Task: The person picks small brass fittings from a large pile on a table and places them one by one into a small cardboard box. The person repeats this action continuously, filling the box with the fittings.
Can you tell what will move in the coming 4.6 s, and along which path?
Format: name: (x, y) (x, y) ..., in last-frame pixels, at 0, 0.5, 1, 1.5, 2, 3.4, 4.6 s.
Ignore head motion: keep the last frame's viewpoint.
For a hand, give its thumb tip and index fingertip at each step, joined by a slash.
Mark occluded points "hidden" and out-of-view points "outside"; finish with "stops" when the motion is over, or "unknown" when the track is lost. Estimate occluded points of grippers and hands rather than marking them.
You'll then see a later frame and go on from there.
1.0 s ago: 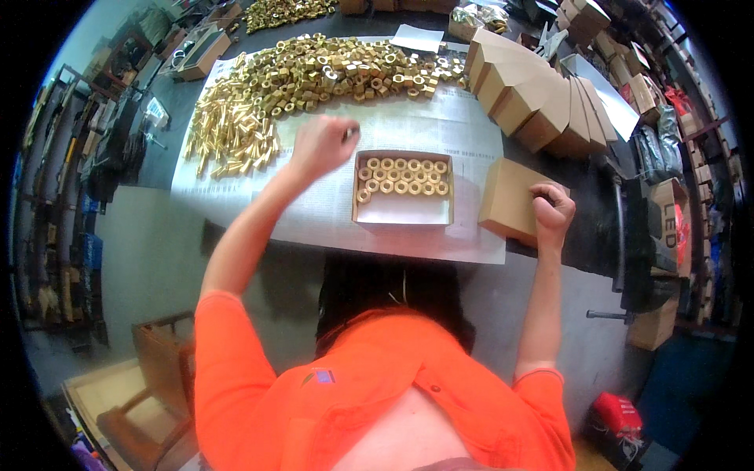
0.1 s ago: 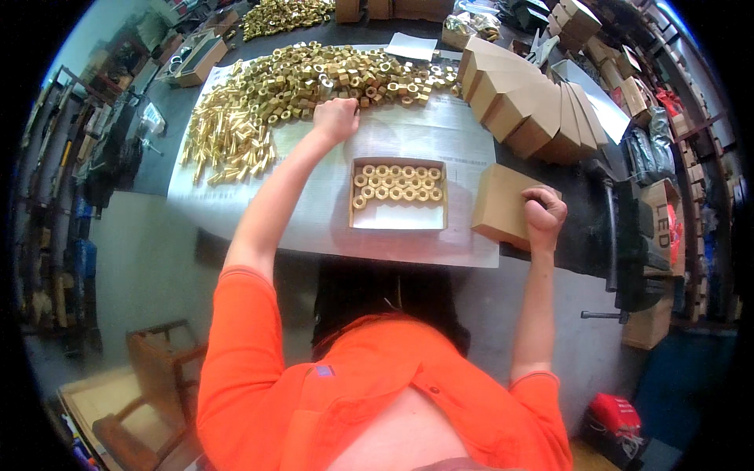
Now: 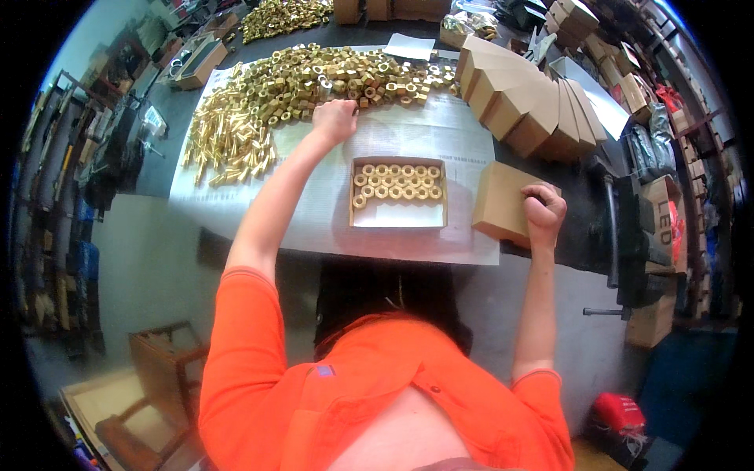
brass hex nut: hidden (358, 197) (365, 200) (372, 202) stops
brass hex nut: hidden hidden hidden hidden (328, 141) (386, 201) (389, 204)
left hand: (355, 118)/(351, 110) (362, 201)/(361, 195) (373, 207)/(362, 206) (326, 118)/(318, 107) (332, 139)/(330, 140) (387, 209)/(379, 205) (325, 127)/(321, 115)

